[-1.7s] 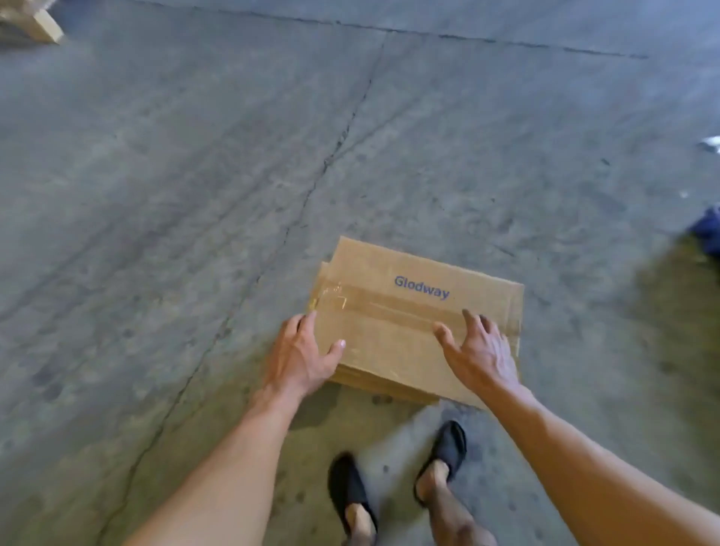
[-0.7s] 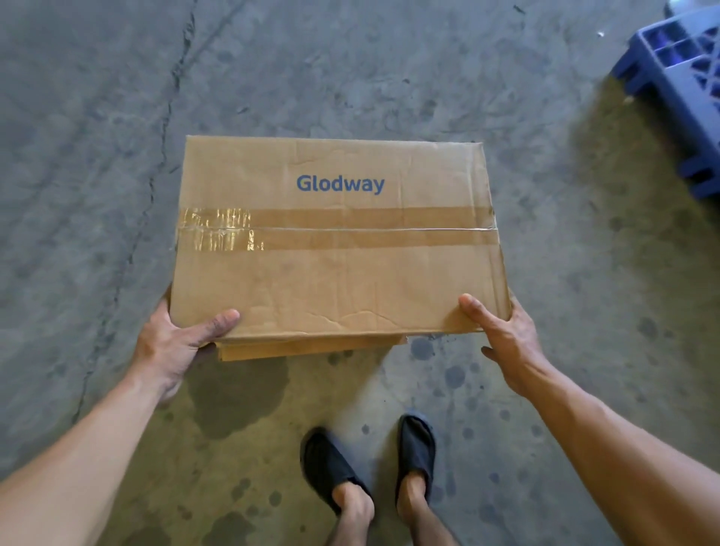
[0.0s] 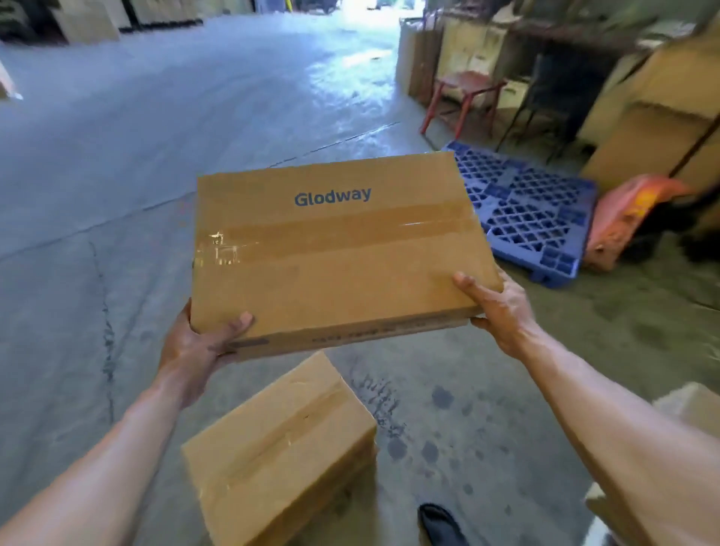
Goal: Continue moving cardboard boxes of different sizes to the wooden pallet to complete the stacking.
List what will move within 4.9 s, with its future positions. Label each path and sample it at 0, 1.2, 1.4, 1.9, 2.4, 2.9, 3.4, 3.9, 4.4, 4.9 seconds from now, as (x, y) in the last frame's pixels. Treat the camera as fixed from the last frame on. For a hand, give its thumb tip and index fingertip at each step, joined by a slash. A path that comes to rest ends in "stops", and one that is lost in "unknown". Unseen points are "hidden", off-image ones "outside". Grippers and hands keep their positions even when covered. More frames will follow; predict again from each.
Glodway cardboard box with diamond label: (343, 257) outside outside outside outside outside outside stops
left hand: (252, 319)/(226, 300) outside outside outside outside outside outside outside (166, 514)/(135, 490) (254, 519)/(206, 536)

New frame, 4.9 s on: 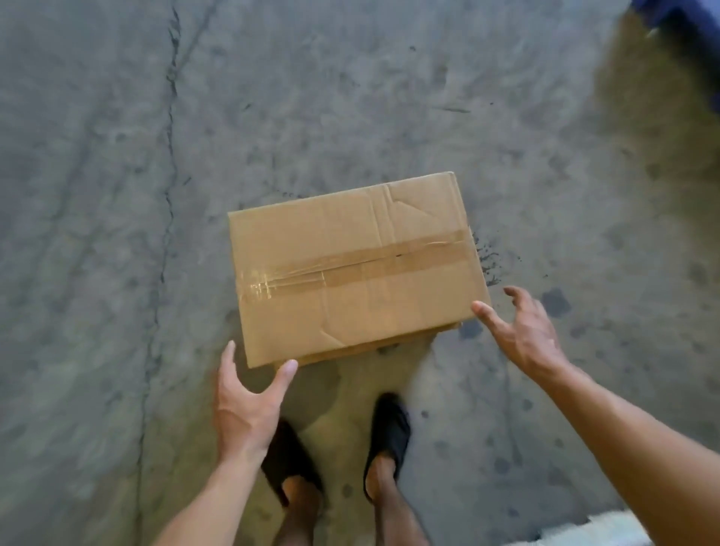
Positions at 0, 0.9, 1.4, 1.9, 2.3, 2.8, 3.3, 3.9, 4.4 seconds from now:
plain-topped taped cardboard box: (358, 268) (358, 260) (295, 207) hidden hidden hidden hidden hidden hidden
left hand: (296, 363)/(231, 343) (271, 334)/(237, 319) outside unknown
right hand: (473, 302)/(505, 291) (451, 296)/(474, 278) (571, 505)/(616, 443) unknown

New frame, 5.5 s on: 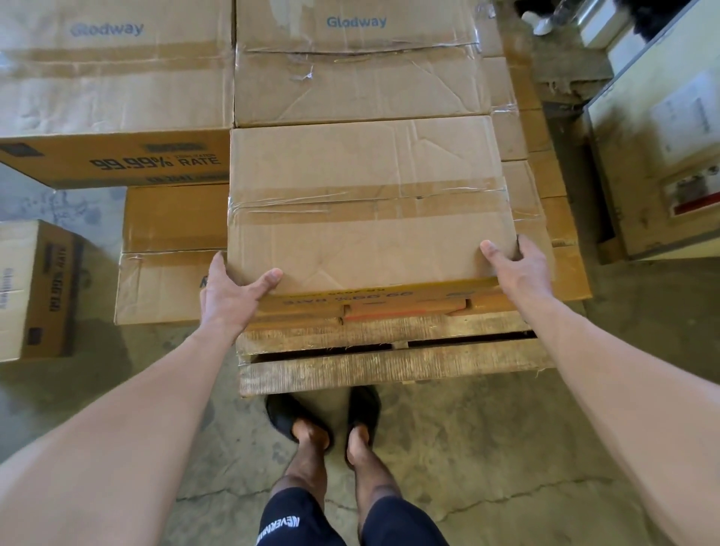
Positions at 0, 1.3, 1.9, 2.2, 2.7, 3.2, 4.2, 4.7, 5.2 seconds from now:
plain-topped taped cardboard box: (371, 212) hidden hidden hidden hidden hidden hidden (430, 211) (430, 211)
creased Glodway cardboard box: (34, 290) (34, 290) (34, 290) (34, 290) (6, 297) outside outside outside outside
left hand: (279, 266)/(221, 249) outside outside outside (4, 323)/outside outside outside outside outside
right hand: (484, 237)/(510, 233) outside outside outside (25, 245)/(29, 219) (3, 241)/(14, 222) outside outside outside

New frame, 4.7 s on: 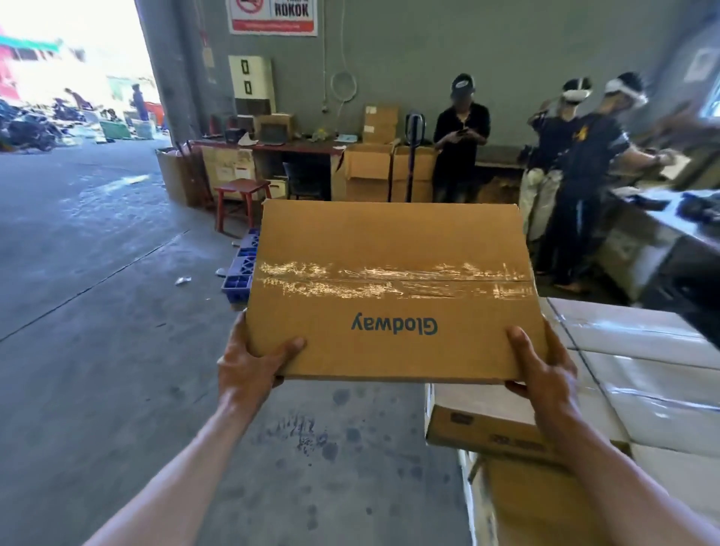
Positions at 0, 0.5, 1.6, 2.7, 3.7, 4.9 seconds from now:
creased Glodway cardboard box: (391, 290) (598, 451) outside (529, 512) (538, 503) (543, 516)
left hand: (304, 339)/(256, 306) (510, 533)/(420, 447) outside/(456, 539) outside/(433, 499) outside/(436, 494) (432, 466)/(407, 416)
right hand: (511, 331)/(543, 315) outside outside outside outside (590, 491)/(618, 494)

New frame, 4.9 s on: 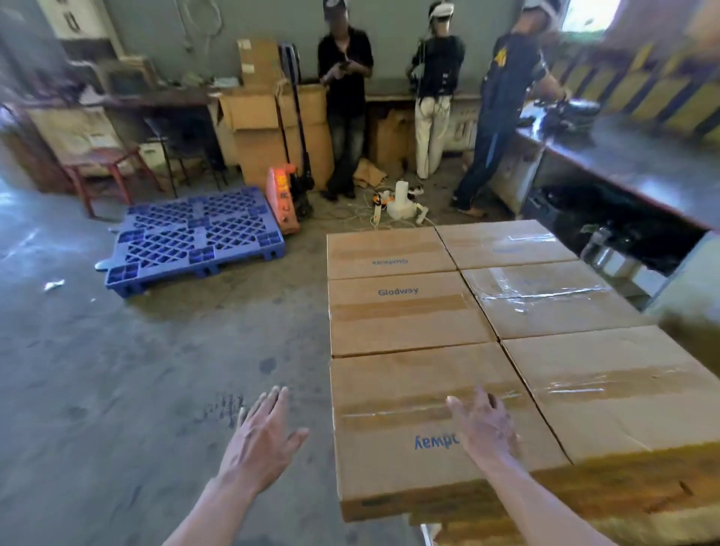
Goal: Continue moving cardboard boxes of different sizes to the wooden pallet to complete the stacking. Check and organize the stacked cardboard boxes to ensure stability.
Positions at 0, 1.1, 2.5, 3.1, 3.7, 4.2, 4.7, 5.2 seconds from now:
creased Glodway cardboard box: (439, 419) (439, 419) (409, 437) (412, 449) (448, 440) (471, 426) (480, 420) (481, 417)
Glodway KB-2041 cardboard box: hidden hidden (354, 433) (380, 434) (406, 440) (422, 439) (428, 441) (430, 440)
left hand: (308, 421)/(283, 380) (298, 336)/(315, 290) (353, 477)/(377, 450) (385, 474)/(397, 444) (406, 478)/(418, 449) (418, 474)/(435, 448) (422, 473)/(440, 449) (424, 474)/(440, 449)
right hand: (451, 397)/(476, 392) (364, 279)/(399, 284) (317, 428)/(326, 426) (336, 423)/(347, 419) (383, 428)/(390, 419) (412, 420)/(420, 409) (429, 417)/(437, 406) (442, 422)/(447, 405)

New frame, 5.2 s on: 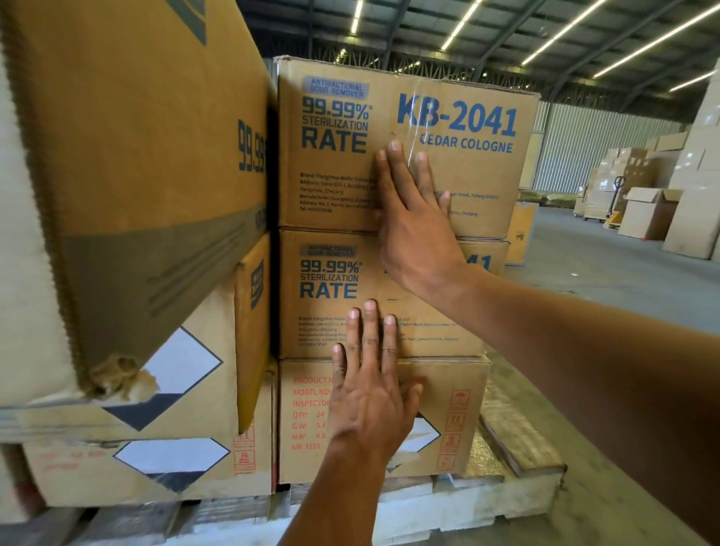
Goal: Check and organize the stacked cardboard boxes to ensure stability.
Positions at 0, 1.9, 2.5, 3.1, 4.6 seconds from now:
Glodway cardboard box with diamond label: (124, 180) outside outside (105, 102) (156, 128)
creased Glodway cardboard box: (403, 152) (247, 87) stops
Glodway KB-2041 cardboard box: (385, 296) (25, 358) stops
cardboard box with diamond label: (180, 388) (112, 360) (160, 343) (191, 311) (200, 295)
left hand: (413, 381)/(381, 320) outside (93, 474)/(49, 374) (172, 412)/(109, 338) (154, 412)/(110, 341)

